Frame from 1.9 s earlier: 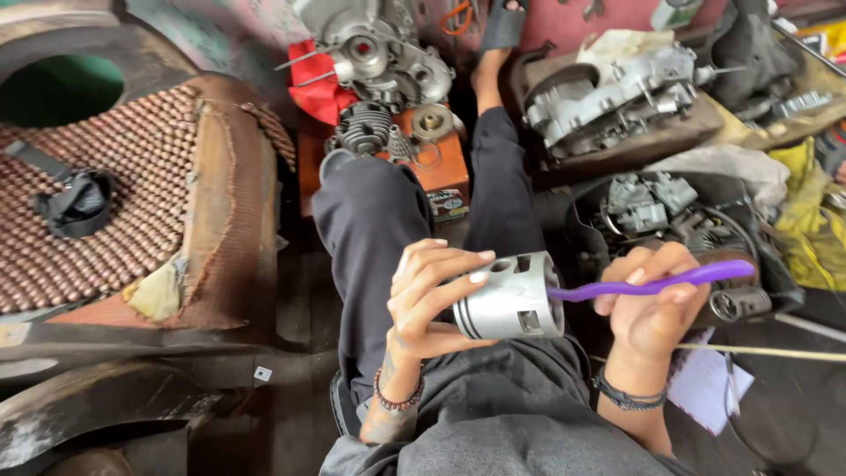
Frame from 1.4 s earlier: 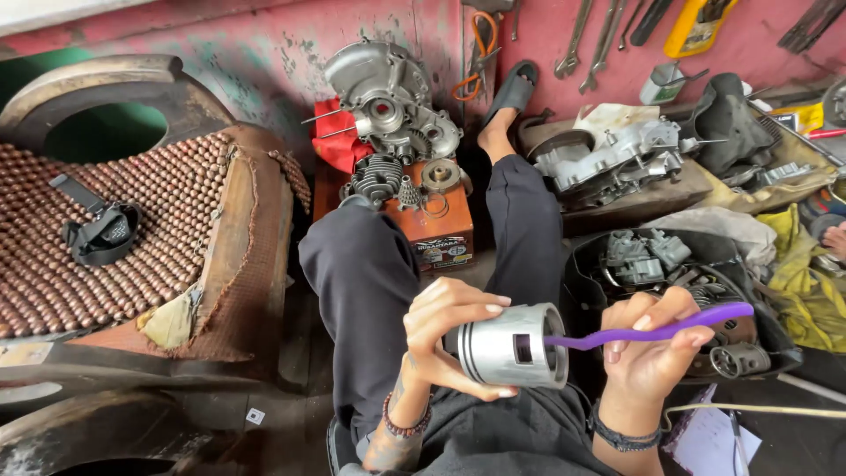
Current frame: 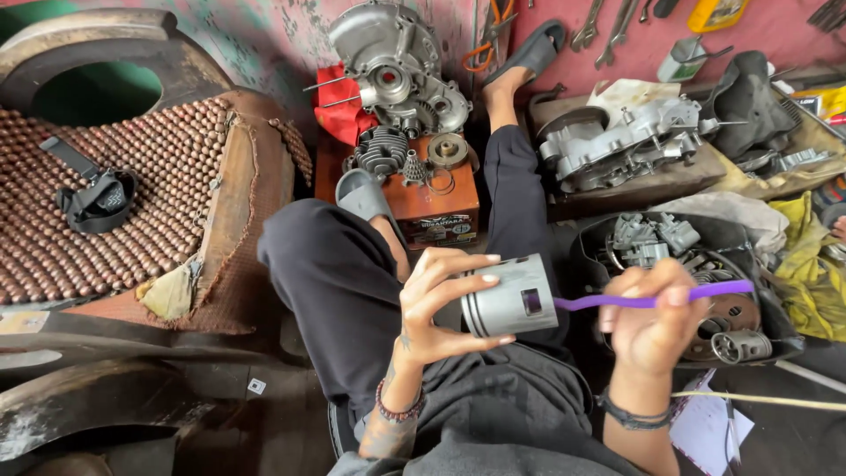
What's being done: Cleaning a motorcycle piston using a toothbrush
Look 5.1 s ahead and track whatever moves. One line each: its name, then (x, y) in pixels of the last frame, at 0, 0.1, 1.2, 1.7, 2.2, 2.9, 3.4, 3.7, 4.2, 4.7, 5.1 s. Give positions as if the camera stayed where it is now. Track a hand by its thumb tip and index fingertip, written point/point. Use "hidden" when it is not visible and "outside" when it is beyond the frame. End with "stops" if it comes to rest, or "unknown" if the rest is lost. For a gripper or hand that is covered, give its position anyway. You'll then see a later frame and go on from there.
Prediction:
silver motorcycle piston: (508, 296) (504, 294) (503, 260) (496, 253) (485, 252) (483, 262) (478, 253) (445, 254) (445, 250) (453, 260) (453, 272)
purple toothbrush: (641, 301) (651, 302) (662, 308) (614, 302) (606, 302) (623, 300) (600, 303) (666, 304) (669, 317) (586, 355) (525, 325)
left hand: (513, 329)/(495, 280) (509, 329)/(492, 279) (497, 313)/(465, 229) (491, 280)/(470, 207) (485, 281)/(456, 211) (470, 282)/(453, 216) (463, 269)/(458, 211) (403, 250)/(428, 206) (391, 224)/(433, 209) (405, 233)/(445, 215) (407, 246)/(453, 228)
right hand: (677, 287)/(640, 302) (702, 293)/(659, 303) (735, 333)/(693, 306) (653, 311)/(607, 298) (628, 292)/(601, 301) (650, 290)/(631, 294) (610, 293)/(594, 297) (727, 300)/(717, 296) (690, 346)/(685, 320) (614, 386)/(604, 393) (554, 342)/(544, 360)

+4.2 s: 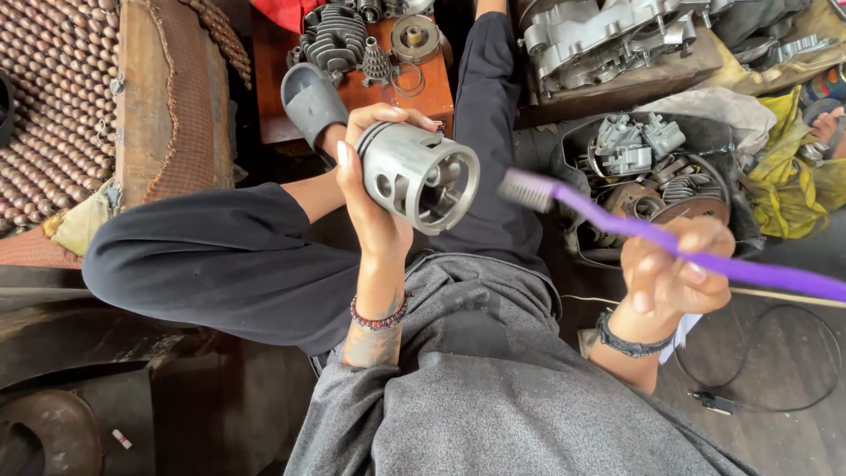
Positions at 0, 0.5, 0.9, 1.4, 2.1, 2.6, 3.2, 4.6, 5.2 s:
silver motorcycle piston: (416, 176) (428, 189) (427, 205) (423, 212) (450, 228) (443, 232) (444, 238) (487, 250) (486, 234)
purple toothbrush: (668, 242) (575, 286) (509, 256) (520, 286) (512, 268) (502, 273) (506, 271) (501, 276) (512, 281)
left hand: (345, 144)/(399, 122) (363, 157)/(414, 130) (367, 175)/(425, 147) (358, 188)/(416, 154) (442, 218)/(452, 169) (417, 227)/(435, 168) (417, 235)/(438, 176) (469, 260)/(483, 196) (452, 235)/(462, 140)
right hand: (685, 271)/(688, 246) (603, 318)/(592, 325) (541, 273)/(529, 293) (544, 309)/(544, 325) (519, 270)/(489, 262) (517, 273)/(484, 267) (531, 271)/(492, 266) (521, 280)/(496, 283) (508, 282)/(476, 247)

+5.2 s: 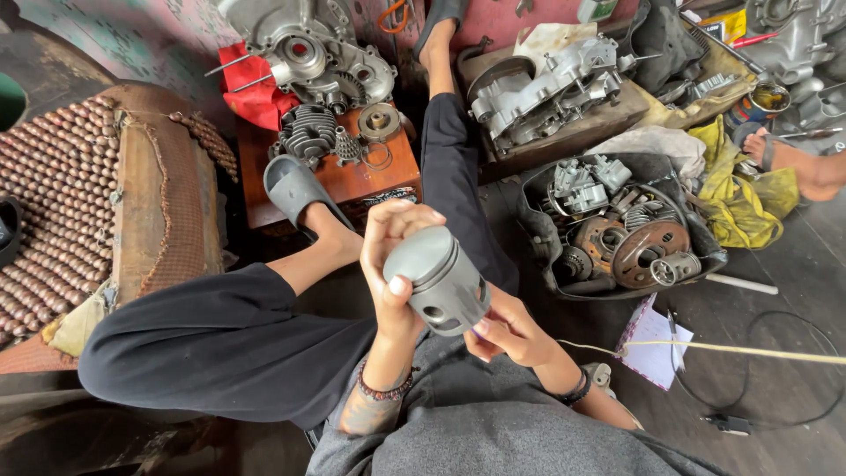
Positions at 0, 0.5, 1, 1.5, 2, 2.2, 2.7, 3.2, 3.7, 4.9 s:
silver motorcycle piston: (438, 279) (413, 278) (408, 268) (402, 266) (401, 271) (424, 276) (414, 280) (423, 283) (424, 282) (458, 279)
purple toothbrush: (484, 321) (473, 315) (475, 312) (479, 312) (473, 319) (470, 317) (471, 314) (479, 310) hidden (505, 342)
left hand: (403, 284)/(409, 205) (345, 254)/(384, 208) (340, 261)/(359, 210) (332, 272)/(346, 220) (341, 271)/(361, 230) (375, 266)/(396, 230) (373, 270)/(392, 232) (393, 272)/(416, 237) (399, 272)/(420, 241) (438, 272)/(453, 231)
right hand: (480, 323)/(446, 294) (483, 313)/(457, 310) (482, 316)/(464, 304) (494, 314)/(472, 304) (498, 321)/(475, 315) (481, 319)/(468, 320) (480, 316)/(464, 313) (482, 313)/(469, 310) (474, 316)/(464, 308) (482, 323)/(491, 341)

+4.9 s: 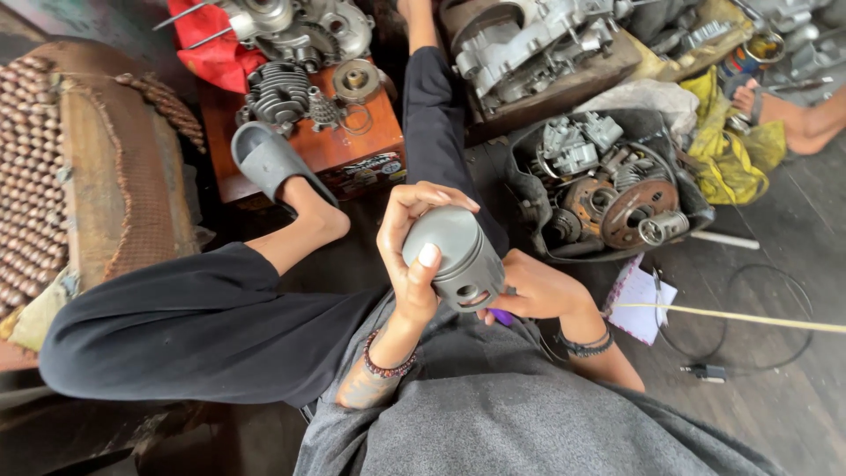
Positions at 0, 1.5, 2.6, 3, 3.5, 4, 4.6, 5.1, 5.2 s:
silver motorcycle piston: (455, 258) (402, 247) (400, 200) (410, 214) (410, 222) (415, 234) (401, 241) (425, 255) (416, 261)
purple toothbrush: (500, 316) (470, 269) (467, 268) (489, 275) (477, 286) (483, 286) (474, 282) (491, 294) (492, 290)
left hand: (434, 252)/(448, 204) (348, 236)/(379, 170) (424, 247)/(375, 135) (432, 268)/(390, 147) (432, 277)/(390, 148) (442, 292)/(404, 163) (406, 295)/(389, 166) (450, 305)/(418, 196) (435, 304)/(411, 205)
right hand: (475, 297)/(485, 315) (474, 278)/(468, 285) (473, 293)/(469, 285) (507, 276)/(495, 282) (485, 298)/(482, 300) (492, 295)/(484, 294) (488, 286)/(488, 291) (489, 280)/(472, 287) (501, 282)/(488, 298)

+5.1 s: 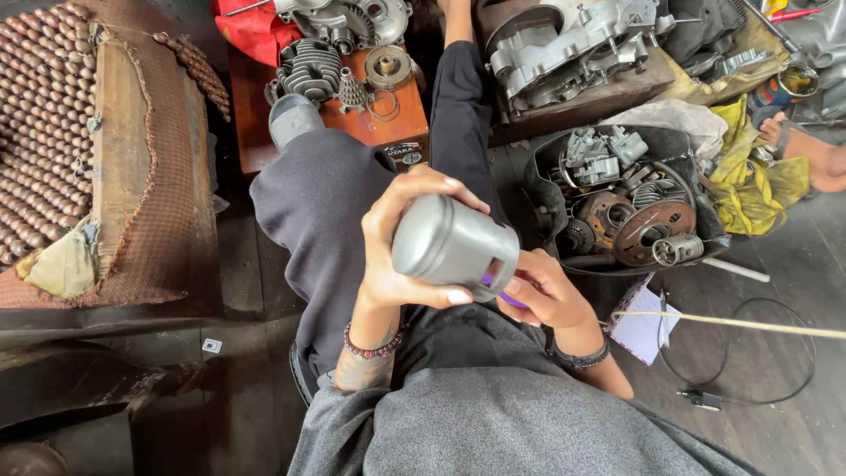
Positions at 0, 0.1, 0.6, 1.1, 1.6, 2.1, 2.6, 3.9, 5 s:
silver motorcycle piston: (456, 247) (447, 252) (448, 266) (457, 275) (462, 284) (468, 286) (484, 223) (465, 232) (440, 238)
purple toothbrush: (508, 295) (509, 291) (503, 300) (519, 300) (526, 305) (538, 302) (508, 286) (517, 271) (529, 258)
left hand: (476, 299)/(455, 188) (461, 296)/(448, 196) (475, 307)/(463, 215) (483, 317)/(480, 229) (493, 331)/(500, 246) (493, 348)/(507, 258) (493, 281)/(476, 174) (490, 289)/(455, 187) (463, 309)/(405, 182)
right hand: (507, 281)/(489, 286) (519, 284)/(503, 299) (502, 284)/(482, 290) (517, 284)/(498, 298) (518, 287)/(512, 307) (533, 287)/(533, 308) (511, 276)/(487, 259) (509, 272)/(522, 268) (499, 248)/(505, 246)

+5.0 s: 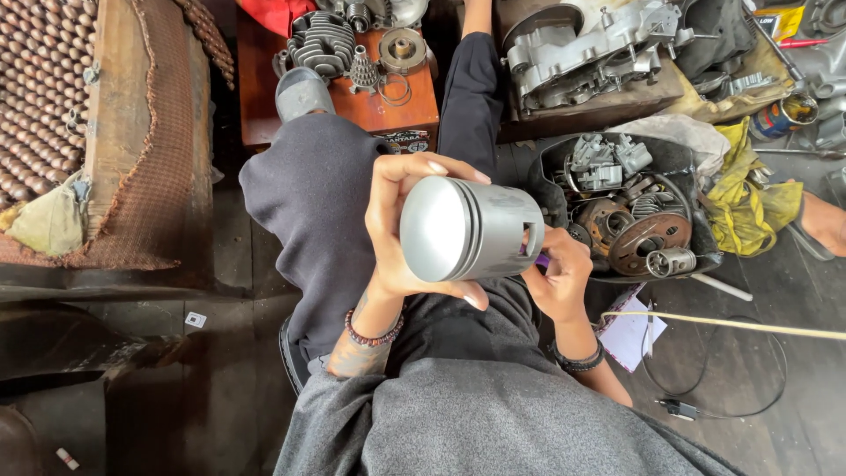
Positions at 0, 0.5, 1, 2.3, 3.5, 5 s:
silver motorcycle piston: (469, 231) (463, 254) (446, 274) (448, 234) (434, 214) (432, 225)
purple toothbrush: (541, 260) (543, 276) (526, 294) (537, 234) (497, 237) (501, 264)
left hand: (485, 306)/(438, 171) (486, 307)/(468, 197) (450, 298)/(448, 216) (445, 290)/(432, 171) (432, 250)/(408, 154) (464, 278)/(400, 170)
right hand: (511, 248)/(518, 247) (504, 272)/(514, 270) (498, 309)/(505, 300) (523, 254)/(535, 243) (501, 261)/(500, 240) (506, 266)/(491, 256)

